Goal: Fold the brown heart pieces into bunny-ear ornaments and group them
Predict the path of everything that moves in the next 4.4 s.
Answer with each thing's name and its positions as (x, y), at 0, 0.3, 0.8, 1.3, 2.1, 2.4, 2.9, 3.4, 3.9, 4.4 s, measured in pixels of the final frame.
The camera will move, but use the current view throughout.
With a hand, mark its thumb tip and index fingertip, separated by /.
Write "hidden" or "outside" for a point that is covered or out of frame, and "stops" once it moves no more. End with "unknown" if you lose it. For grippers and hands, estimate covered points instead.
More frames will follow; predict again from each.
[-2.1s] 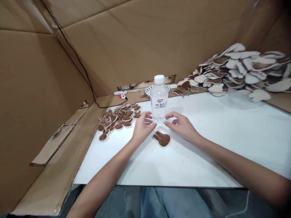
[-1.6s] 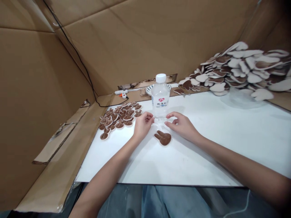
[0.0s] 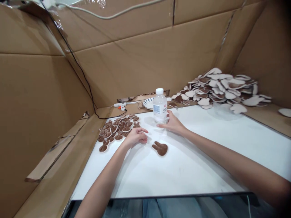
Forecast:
left hand: (148, 138)/(148, 133) (147, 138)/(148, 134) (145, 142)/(146, 138) (140, 150)/(143, 147) (158, 145)/(163, 143) (160, 146)/(164, 147) (160, 147)/(163, 148) (160, 147)/(162, 149) (158, 147)/(160, 149) (157, 147)/(158, 149)
right hand: (159, 126)/(164, 111) (158, 123)/(163, 113) (162, 122)/(165, 112) (166, 128)/(167, 128) (166, 149)/(162, 145) (167, 147)/(162, 148) (167, 147)/(164, 147) (168, 147)/(165, 147) (168, 145)/(166, 147) (169, 145)/(168, 146)

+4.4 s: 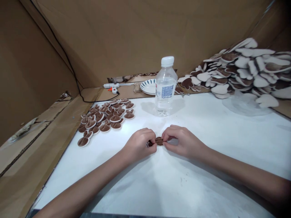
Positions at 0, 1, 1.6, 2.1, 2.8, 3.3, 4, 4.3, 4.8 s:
left hand: (153, 144)/(153, 147) (154, 143)/(154, 138) (153, 148)/(155, 135) (155, 145)/(156, 144) (152, 144)/(152, 143) (156, 116)/(158, 106) (159, 117)/(154, 100) (153, 114)/(153, 115) (148, 109)/(149, 111)
right hand: (168, 143)/(166, 144) (160, 143)/(156, 142) (163, 142)/(163, 145) (162, 143)/(162, 145) (163, 143)/(161, 146) (165, 143)/(163, 147) (166, 144)/(164, 148) stops

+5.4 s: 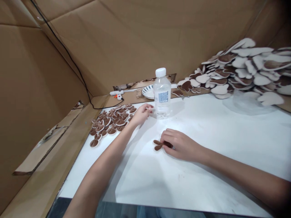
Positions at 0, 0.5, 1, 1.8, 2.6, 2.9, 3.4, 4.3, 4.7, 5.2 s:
clear plastic water bottle with white cap: (162, 94) (164, 94) (170, 97) stops
brown and white bunny-shaped fabric piece: (162, 144) (162, 144) (162, 145) (160, 141) (159, 132) (158, 132) (158, 131) (157, 135) (158, 132) (157, 131)
left hand: (151, 108)/(151, 111) (155, 104)/(150, 109) (160, 121)/(157, 127) (149, 144)/(145, 148) (160, 148)/(156, 159) (158, 147)/(150, 156) (158, 134)/(149, 139) (162, 131)/(157, 136) (157, 141)/(152, 149) (153, 134)/(153, 139)
right hand: (165, 144)/(166, 148) (165, 144)/(163, 147) (164, 144)/(162, 148) (163, 142)/(162, 144) (161, 135)/(160, 137) (161, 134)/(159, 136) (160, 134)/(159, 136) (160, 138)/(157, 140) (160, 134)/(158, 136) (160, 133)/(159, 134)

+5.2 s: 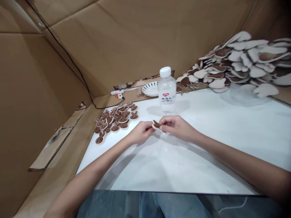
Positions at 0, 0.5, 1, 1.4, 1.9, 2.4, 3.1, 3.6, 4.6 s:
brown and white bunny-shaped fabric piece: (158, 125) (158, 127) (161, 121) (157, 126) (158, 128) (160, 123) (156, 127) (157, 127) (172, 117)
left hand: (154, 129)/(155, 133) (162, 119)/(156, 123) (158, 132)/(153, 137) (157, 129)/(156, 130) (163, 124)/(159, 127) (159, 129)/(158, 135) (160, 132)/(158, 120) (153, 129)/(163, 119) (166, 121)/(166, 123)
right hand: (161, 127)/(160, 128) (161, 130)/(162, 132) (162, 123)/(161, 125) (161, 129)/(161, 130) (161, 130)/(162, 132) (162, 124)/(161, 126) (160, 129)/(160, 131) (161, 129)/(161, 131) (173, 119)/(172, 122)

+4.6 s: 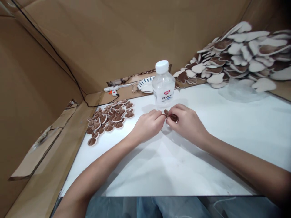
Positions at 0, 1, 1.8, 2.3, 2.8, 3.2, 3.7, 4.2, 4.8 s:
brown and white bunny-shaped fabric piece: (170, 116) (164, 120) (165, 111) (167, 114) (175, 111) (167, 122) (160, 133) (158, 135) (155, 135)
left hand: (163, 120)/(163, 121) (161, 117)/(161, 119) (164, 114)/(162, 121) (165, 119)/(163, 125) (163, 123)/(162, 129) (156, 134)/(157, 122) (154, 138)/(158, 135) (154, 139)/(156, 140) (152, 136)/(156, 130)
right hand: (170, 117)/(170, 120) (166, 121)/(160, 119) (165, 116)/(163, 114) (170, 117)/(167, 117) (171, 109)/(169, 113) (167, 115)/(159, 118) (157, 129)/(152, 124) (157, 135)/(154, 124) (158, 132)/(155, 126)

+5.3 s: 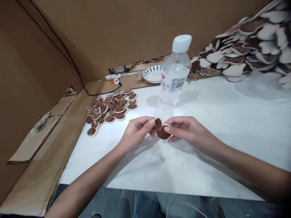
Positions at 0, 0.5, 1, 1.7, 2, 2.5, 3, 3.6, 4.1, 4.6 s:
brown and white bunny-shaped fabric piece: (162, 130) (161, 129) (162, 129) (161, 127) (162, 128) (161, 131) (161, 134) (163, 131) (162, 124) (161, 123)
left hand: (156, 121)/(160, 125) (164, 134)/(161, 121) (162, 131)/(157, 119) (157, 126)/(154, 117) (158, 127)/(155, 119) (158, 125)/(157, 123) (161, 125)/(160, 129) (161, 131)/(161, 125) (160, 129)/(157, 119) (159, 133)/(155, 116)
right hand: (164, 127)/(164, 132) (163, 130)/(166, 134) (164, 130)/(168, 132) (165, 126)/(164, 131) (165, 129)/(167, 132) (165, 130)/(165, 132) (163, 129)/(164, 132) (166, 124)/(164, 126) (166, 127)/(165, 124) (166, 124)/(165, 122)

